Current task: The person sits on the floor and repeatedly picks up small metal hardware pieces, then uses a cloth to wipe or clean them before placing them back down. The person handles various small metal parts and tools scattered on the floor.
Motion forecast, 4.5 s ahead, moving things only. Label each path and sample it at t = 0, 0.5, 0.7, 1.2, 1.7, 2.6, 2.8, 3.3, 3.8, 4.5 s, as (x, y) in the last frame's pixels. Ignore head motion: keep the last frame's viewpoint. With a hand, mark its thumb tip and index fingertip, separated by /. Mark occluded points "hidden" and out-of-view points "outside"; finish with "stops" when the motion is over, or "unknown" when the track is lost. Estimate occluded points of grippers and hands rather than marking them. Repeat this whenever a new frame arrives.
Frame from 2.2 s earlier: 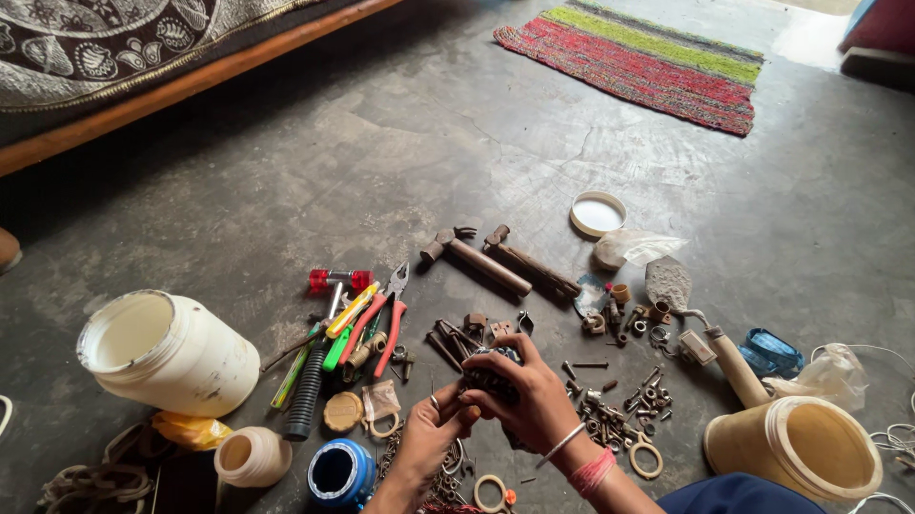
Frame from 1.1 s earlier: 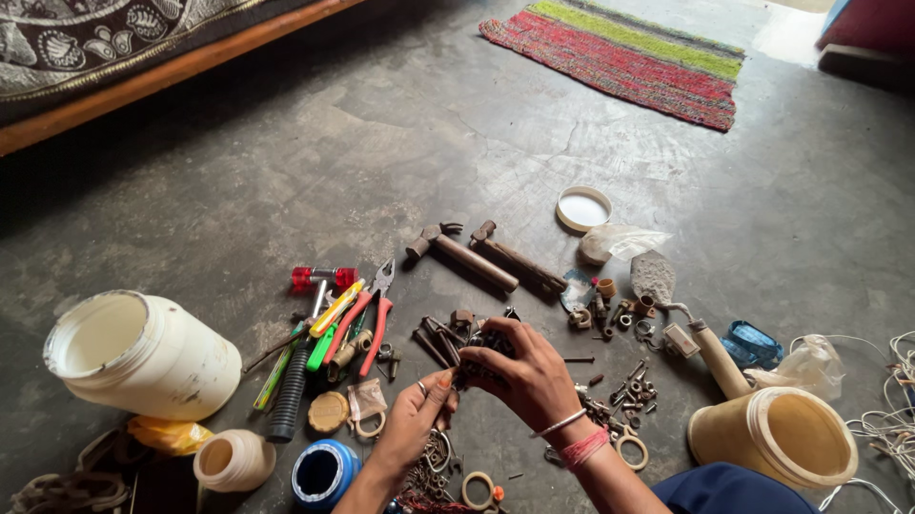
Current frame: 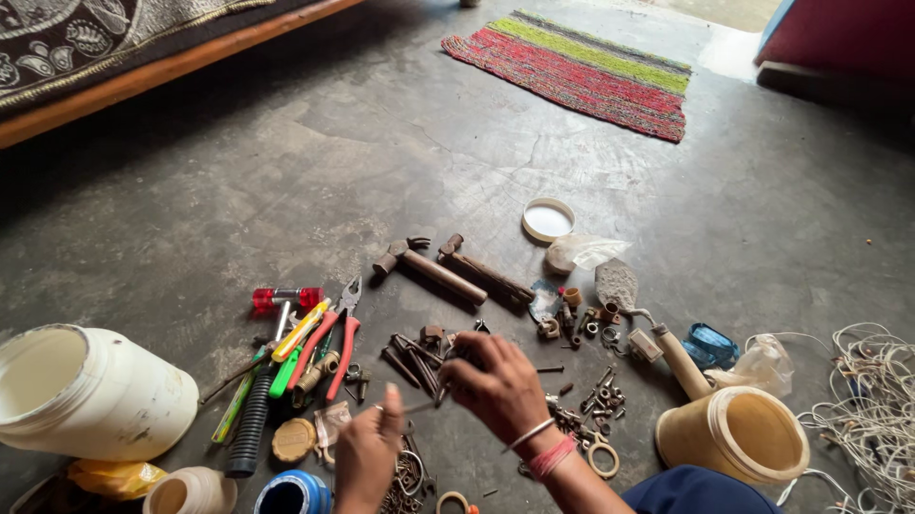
dark patterned cloth: (463, 366) (438, 392) (449, 384) (450, 381) (453, 377) (460, 370) (464, 370) (463, 370) (465, 365) (481, 358)
long thick rusty nail: (419, 408) hidden hidden hidden (428, 394) (430, 392) (428, 395) (427, 392) (423, 389) (433, 377)
left hand: (394, 393)/(393, 442) (411, 399)/(408, 432) (424, 400)/(414, 419) (426, 406)/(418, 410) (424, 398)/(409, 401) (427, 399)/(416, 399) (415, 389)/(412, 437) (421, 398)/(408, 411) (415, 401)/(404, 389) (402, 390)/(398, 393)
right hand: (445, 383)/(449, 369) (427, 422)/(418, 390) (434, 411)/(434, 386) (439, 406)/(438, 384) (440, 401)/(442, 379) (448, 389)/(450, 370) (448, 387)/(450, 372) (449, 385)/(450, 367) (450, 383)/(454, 364) (458, 360)/(465, 350)

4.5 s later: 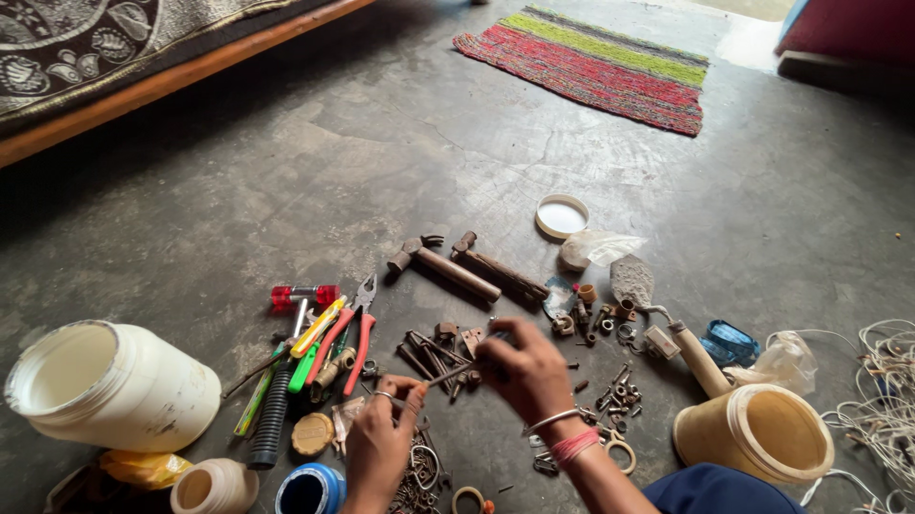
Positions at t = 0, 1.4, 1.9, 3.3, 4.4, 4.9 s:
dark patterned cloth: (496, 357) (446, 403) (441, 404) (451, 416) (485, 399) (480, 397)
long thick rusty nail: (449, 376) hidden hidden (409, 399) (463, 370) (463, 369)
left hand: (419, 388)/(414, 391) (428, 414)/(418, 399) (422, 399)/(413, 393) (384, 377)/(377, 364) (405, 397)/(409, 391) (404, 396)/(407, 388)
right hand: (473, 359)/(480, 348) (422, 425)/(426, 401) (421, 416)/(429, 395) (432, 430)/(439, 409) (470, 394)/(482, 379) (463, 402)/(472, 379)

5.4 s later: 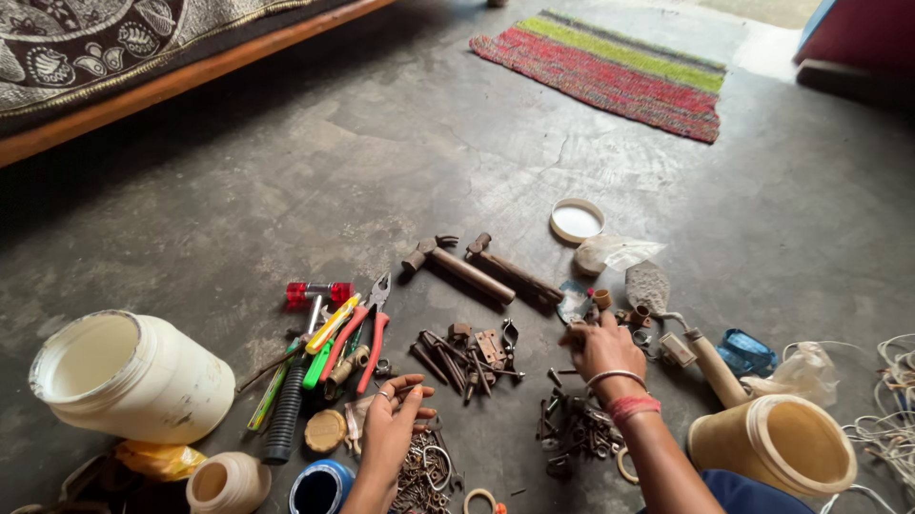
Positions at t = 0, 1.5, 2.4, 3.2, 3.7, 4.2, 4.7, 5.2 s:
dark patterned cloth: (576, 343) (545, 395) (503, 408) (493, 409) (497, 395) (485, 403) stops
left hand: (417, 390)/(421, 381) (431, 382)/(448, 388) (453, 401)/(456, 398) (466, 404)/(457, 404) (429, 383)/(427, 407) (453, 403)/(456, 395) (464, 406)/(460, 406) (449, 395)/(443, 419)
right hand: (572, 351)/(564, 345) (527, 360)/(532, 346) (478, 406)/(480, 389) (465, 415)/(477, 400) (480, 407)/(485, 387) (468, 417)/(471, 384) (474, 416)/(476, 397) (474, 421)/(471, 402)

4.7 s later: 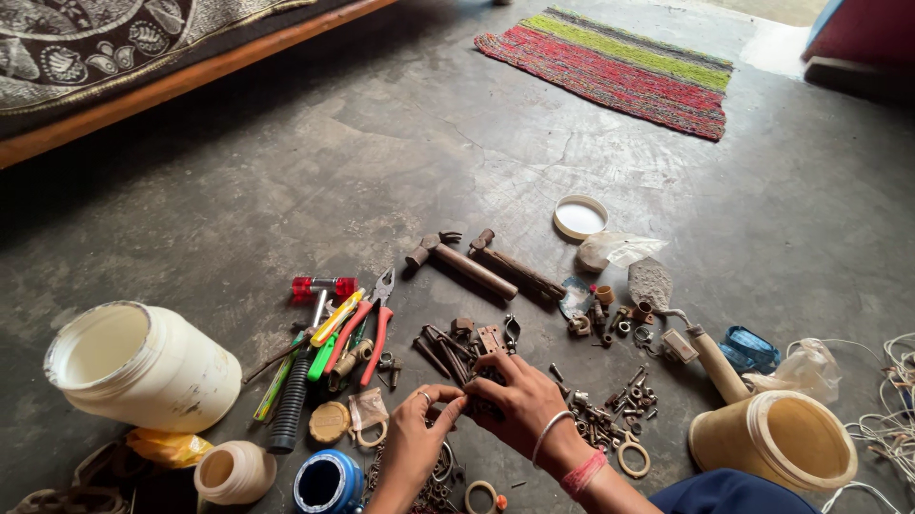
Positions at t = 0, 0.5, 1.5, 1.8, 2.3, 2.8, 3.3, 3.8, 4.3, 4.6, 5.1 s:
dark patterned cloth: (485, 400) (482, 401) (501, 382) (473, 420) (466, 452) (486, 413) (487, 413) (490, 416) (539, 421) (540, 420) (481, 393)
slender rusty nail: hidden hidden (429, 366) (432, 386) (433, 396) (470, 387) (472, 385) (472, 385) (472, 385) (472, 385) hidden
left hand: (464, 398)/(460, 399) (450, 387)/(443, 411) (409, 368)/(407, 373) (421, 381)/(417, 372) (419, 382)/(419, 376) (421, 383)/(414, 366) (420, 385)/(416, 373) (420, 387)/(417, 377) (420, 386)/(418, 377) (421, 388)/(419, 377) (421, 374)/(419, 370)
right hand: (473, 408)/(476, 389) (474, 413)/(471, 394) (489, 391)/(489, 371) (470, 442)/(449, 401) (468, 480)/(429, 405) (485, 435)/(472, 360) (487, 440)/(485, 361) (492, 437)/(481, 361) (525, 410)/(548, 385) (525, 407)/(553, 390) (476, 409)/(477, 339)

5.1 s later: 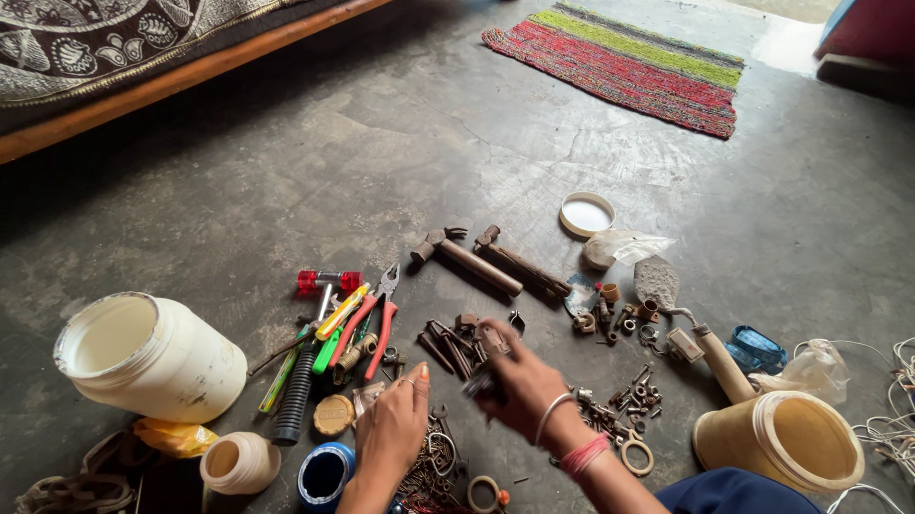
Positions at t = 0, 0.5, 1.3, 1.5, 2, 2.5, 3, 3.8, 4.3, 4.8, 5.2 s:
dark patterned cloth: (485, 387) (462, 418) (476, 385) (473, 390) (480, 385) (488, 379) (480, 382) (496, 381) (488, 398) (478, 388) (488, 373)
small thin nail: hidden (425, 367) hidden hidden hidden (457, 376) (455, 371) (453, 362) (451, 378) stops
left hand: (425, 368)/(423, 363) (418, 368)/(434, 358) (443, 379)/(457, 377) (443, 370)/(457, 387) (451, 380)/(458, 388) (456, 389)/(461, 390) (450, 382)/(466, 404) (431, 378)/(444, 380) (448, 381)/(470, 394) (448, 373)/(450, 392) (451, 382)/(443, 384)
right hand: (480, 403)/(481, 334) (458, 443)/(431, 371) (464, 396)/(460, 359) (463, 398)/(459, 372) (469, 389)/(468, 364) (470, 381)/(477, 359) (467, 388)/(471, 366) (486, 366)/(475, 345) (469, 391)/(461, 374) (464, 399)/(467, 376) (469, 378)/(476, 349)

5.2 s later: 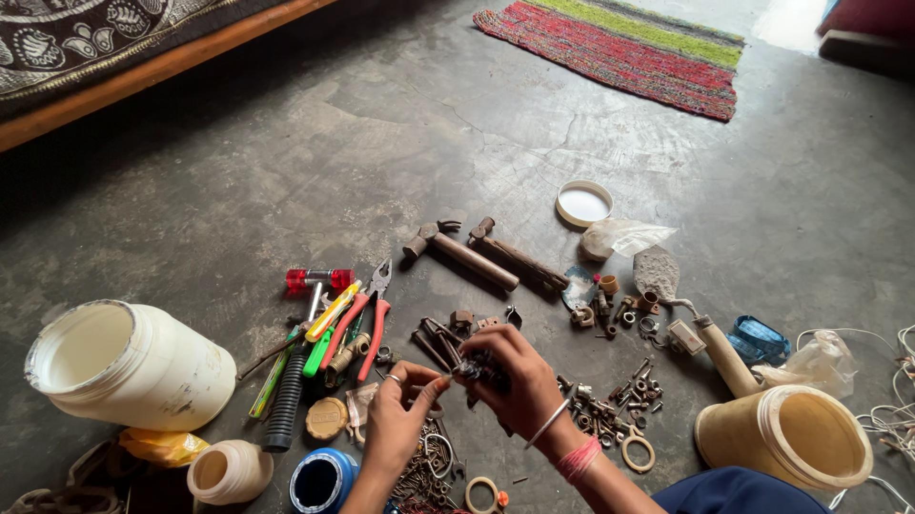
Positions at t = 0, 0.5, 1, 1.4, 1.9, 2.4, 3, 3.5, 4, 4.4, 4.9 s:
dark patterned cloth: (482, 373) (501, 375) (470, 388) (478, 392) (476, 377) (470, 389) (472, 384) (477, 368) (468, 395) (473, 393) (480, 382)
small thin nail: (450, 376) (443, 369) (441, 375) (438, 376) (434, 376) hidden hidden (430, 368) (438, 370) (445, 372) (454, 374)
left hand: (445, 381)/(437, 382) (432, 374)/(433, 363) (443, 381)/(440, 388) (441, 382)/(442, 381) (424, 366)/(435, 380) (441, 372)/(449, 388) (445, 375)/(450, 378) (415, 363)/(422, 386) (442, 378)/(448, 392) (450, 377)/(441, 398) (448, 378)/(446, 379)
right hand: (462, 378)/(469, 348) (522, 319)/(489, 335) (460, 406)/(457, 369) (467, 395)/(465, 368) (466, 392)/(468, 357) (464, 402)/(461, 367) (467, 398)/(464, 361) (465, 385)/(468, 344) (462, 410)/(458, 376) (464, 411)/(461, 372) (474, 391)/(467, 362)

